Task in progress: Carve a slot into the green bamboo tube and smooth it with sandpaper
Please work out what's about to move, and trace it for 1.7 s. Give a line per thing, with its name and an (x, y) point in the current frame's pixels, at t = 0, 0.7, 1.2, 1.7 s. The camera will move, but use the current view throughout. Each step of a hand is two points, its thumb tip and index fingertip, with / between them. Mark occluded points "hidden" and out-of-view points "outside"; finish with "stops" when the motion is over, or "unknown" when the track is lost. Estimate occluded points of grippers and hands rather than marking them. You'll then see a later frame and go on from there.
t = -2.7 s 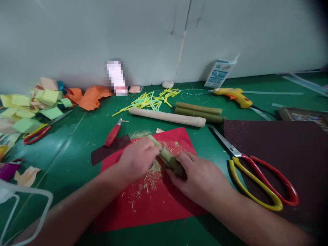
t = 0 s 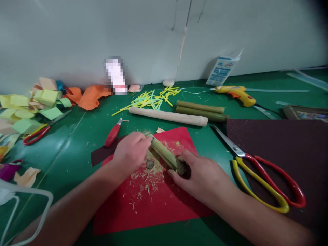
small folded sandpaper piece: (152, 138) (174, 164) (147, 138) (170, 160)
left hand: (153, 147)/(154, 145) (162, 159)/(162, 160) (155, 150)/(154, 151) (158, 155)/(158, 157)

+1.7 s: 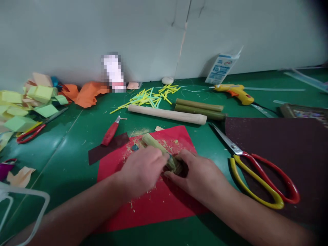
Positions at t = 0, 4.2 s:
small folded sandpaper piece: (169, 157) (151, 141)

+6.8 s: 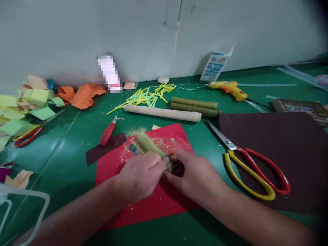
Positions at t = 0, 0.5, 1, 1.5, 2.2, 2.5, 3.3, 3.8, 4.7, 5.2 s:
small folded sandpaper piece: (167, 159) (156, 147) (155, 146) (155, 145) (147, 134) (157, 148) (147, 134) (148, 135) (157, 148) (155, 145)
right hand: (166, 170)/(174, 167) (166, 171)/(172, 166) (168, 168)/(175, 166) (165, 165)/(173, 163) (164, 166)/(175, 163) (165, 167)/(174, 164) (165, 165)/(173, 162) (165, 164)/(174, 162) (166, 164)/(173, 163) (165, 167)/(171, 160)

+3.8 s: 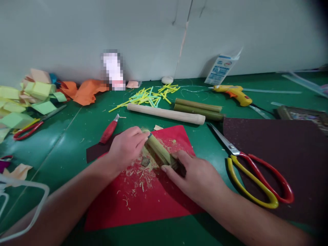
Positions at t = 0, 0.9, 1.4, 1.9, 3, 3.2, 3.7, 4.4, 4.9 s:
small folded sandpaper piece: (150, 136) (158, 150) (156, 147) (161, 154) (161, 159) (155, 150) (151, 144) (148, 138) (145, 135)
left hand: (153, 149)/(155, 145) (152, 150)/(156, 146) (149, 147)/(152, 145) (150, 152)/(155, 150) (151, 155)/(153, 151) (150, 154)/(153, 149) (151, 151)/(152, 149) (145, 145)/(147, 143) (145, 143)/(146, 136)
right hand: (166, 166)/(174, 165) (167, 166)/(173, 166) (166, 169)/(172, 162) (166, 170)/(172, 163) (166, 169)/(176, 167) (166, 170)/(175, 167) (166, 170)/(175, 167) (167, 167)/(176, 168) (172, 163)/(176, 158)

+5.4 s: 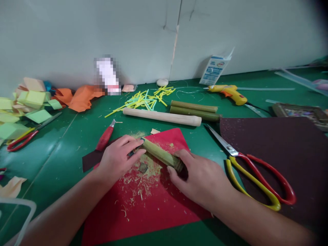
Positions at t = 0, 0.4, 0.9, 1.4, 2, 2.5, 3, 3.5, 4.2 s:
small folded sandpaper piece: (142, 140) (141, 138) (148, 143) (151, 147) (144, 138) (143, 138) (144, 142) (149, 146) (146, 144)
left hand: (141, 150)/(143, 142) (138, 145)/(142, 139) (142, 148)/(146, 144) (145, 150)/(149, 146) (144, 148)/(147, 144) (144, 149)/(147, 145) stops
right hand: (172, 166)/(177, 160) (170, 168)/(170, 159) (170, 170)/(171, 165) (171, 170)/(172, 165) (172, 169)/(172, 163) (171, 169)/(172, 164) (172, 170)/(172, 164) (172, 171)/(171, 164) (167, 168)/(167, 161)

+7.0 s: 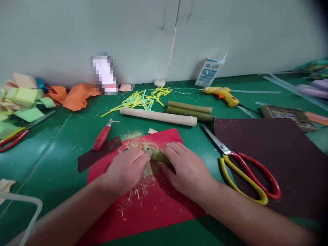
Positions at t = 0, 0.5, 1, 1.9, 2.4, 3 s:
green bamboo tube: (162, 158) (163, 157) (165, 157) (158, 158) (155, 156) (155, 155)
right hand: (162, 161)/(165, 161) (162, 160)/(163, 159) (174, 168)/(174, 157) (167, 172)/(172, 171) (167, 170)/(171, 170) (167, 171)/(170, 168)

